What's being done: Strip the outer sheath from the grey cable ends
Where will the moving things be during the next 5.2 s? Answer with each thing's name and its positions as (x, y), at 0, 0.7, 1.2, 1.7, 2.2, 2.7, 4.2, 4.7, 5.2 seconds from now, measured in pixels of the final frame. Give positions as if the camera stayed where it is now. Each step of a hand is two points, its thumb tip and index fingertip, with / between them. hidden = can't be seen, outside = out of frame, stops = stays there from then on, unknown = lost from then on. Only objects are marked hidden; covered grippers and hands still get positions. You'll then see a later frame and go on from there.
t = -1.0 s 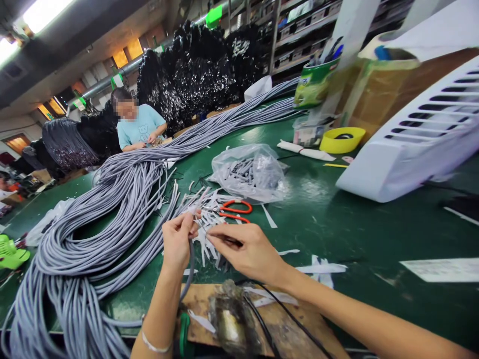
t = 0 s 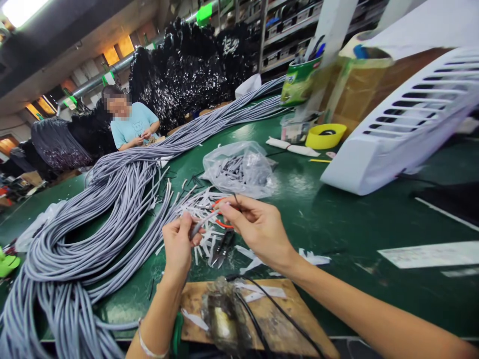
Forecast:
grey cable: (196, 229) (212, 242) (201, 240) (184, 233) (188, 235) (187, 235) (166, 265) (193, 232) (177, 265)
left hand: (192, 210)/(202, 224) (212, 236)/(225, 235) (207, 237)/(220, 232) (191, 223)/(198, 218) (196, 225)/(202, 219) (195, 223)/(200, 219) (204, 229)/(208, 227) (203, 222)/(208, 221) (223, 239)/(230, 238)
right hand: (218, 206)/(217, 212) (209, 212)/(234, 231) (208, 220)/(238, 240) (211, 219)/(218, 241) (208, 224)/(217, 247) (206, 225)/(218, 248) unknown

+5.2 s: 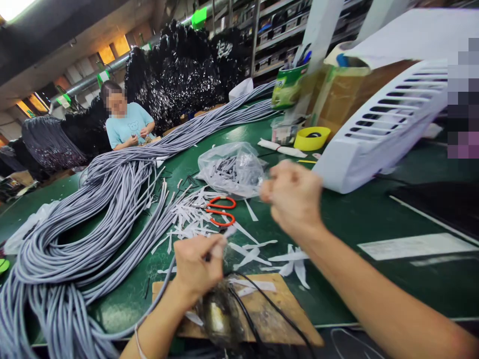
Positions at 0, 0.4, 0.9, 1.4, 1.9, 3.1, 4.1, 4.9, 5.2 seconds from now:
grey cable: (171, 265) (195, 236) (194, 231) (196, 230) (193, 225) (191, 229) (191, 228) (196, 233) (194, 230)
black thread snips: (214, 251) (214, 251) (214, 251) (214, 251) (214, 251) hidden (235, 214) (232, 223) (233, 224)
left hand: (217, 239)/(223, 238) (203, 233)/(210, 232) (194, 227)/(205, 224) (197, 227)/(204, 220) (188, 225)/(205, 224) (185, 242)/(207, 245) (198, 226)/(203, 219) (214, 227)/(209, 214) (201, 221)/(208, 235)
right hand: (257, 174)/(248, 201) (208, 223)/(216, 236) (211, 225)/(211, 232) (221, 225)/(219, 234) (222, 211)/(232, 223) (206, 229)/(196, 231) (211, 218)/(210, 215) (212, 221)/(209, 224) (208, 223)/(216, 233)

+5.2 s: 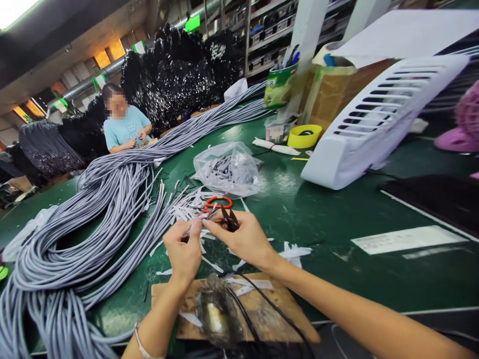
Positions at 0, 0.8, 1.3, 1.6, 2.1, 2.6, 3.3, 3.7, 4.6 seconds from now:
grey cable: (191, 228) (184, 227) (194, 228) (191, 227) (192, 226) (174, 219) (171, 228) (170, 220) (177, 228)
red-handled scissors: (213, 206) (213, 206) (213, 206) (213, 206) (213, 206) (213, 206) (213, 215) (215, 198) (208, 227)
black thread snips: (228, 220) (221, 217) (232, 211) (229, 213) (232, 207) (205, 238) (206, 248) stops
left hand: (198, 219)/(206, 233) (194, 215)/(195, 227) (205, 226)/(196, 220) (204, 223)/(195, 221) (206, 223)/(198, 220) (187, 217)/(178, 214) (164, 212)/(171, 216) (177, 215)/(180, 218) (181, 219)/(182, 236)
right hand: (204, 221)/(212, 230) (206, 222)/(205, 226) (206, 214)/(203, 216) (207, 214)/(211, 223) (203, 215)/(212, 223) (197, 243)/(200, 238) (221, 214)/(219, 212) (214, 197)/(210, 197) (199, 220)/(201, 221)

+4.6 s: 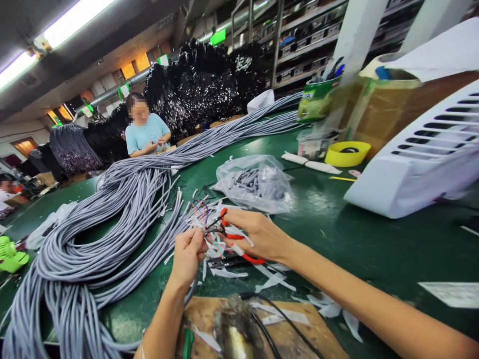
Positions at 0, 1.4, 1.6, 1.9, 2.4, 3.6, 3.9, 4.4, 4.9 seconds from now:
grey cable: hidden hidden hidden hidden (181, 227) (208, 236) (210, 236) (214, 236) (203, 238)
red-handled scissors: (234, 241) (243, 230) stops
right hand: (223, 232)/(225, 233) (240, 264)/(232, 268) (239, 263)/(232, 269) (269, 257)/(263, 256) (257, 255)/(250, 262) (228, 221)/(226, 232) (221, 236)/(229, 255) (219, 234)/(224, 255) (224, 234)/(223, 244)

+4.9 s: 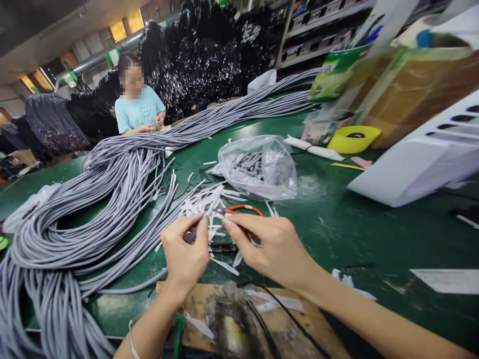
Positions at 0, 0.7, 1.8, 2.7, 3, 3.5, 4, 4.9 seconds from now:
grey cable: (199, 225) (209, 223) (202, 220) (194, 218) (201, 221) (202, 226) (199, 226) (204, 230)
left hand: (206, 220)/(211, 218) (213, 225)/(217, 215) (211, 217)/(212, 224) (199, 212)/(208, 217) (207, 218)/(215, 222) (210, 222)/(217, 224) (206, 223)/(213, 222) (211, 225)/(213, 231)
right hand: (225, 222)/(222, 232) (222, 221)/(226, 243) (220, 220)/(233, 243) (216, 220)/(215, 235) (218, 219)/(221, 236) (221, 221)/(221, 237) (215, 231)/(207, 240) (222, 199)/(226, 212)

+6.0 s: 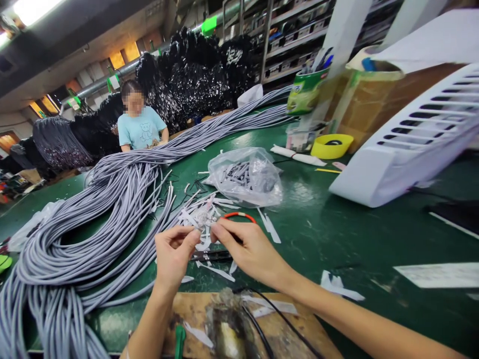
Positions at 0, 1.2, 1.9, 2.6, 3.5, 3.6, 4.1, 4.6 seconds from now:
grey cable: (195, 235) (204, 239) (186, 231) (194, 235) (200, 237) (198, 235) stops
left hand: (202, 232)/(202, 236) (206, 241)/(211, 243) (190, 227)/(195, 230) (197, 234)/(203, 233) (203, 238)/(210, 227) (202, 236)/(210, 226) (200, 234)/(204, 225) (207, 235)/(206, 236)
right hand: (211, 225)/(216, 247) (217, 232)/(213, 240) (200, 260)/(194, 263) (214, 230)/(217, 237) (214, 225)/(216, 240) (216, 230)/(216, 244) (209, 226)/(211, 240) (213, 226)/(213, 240)

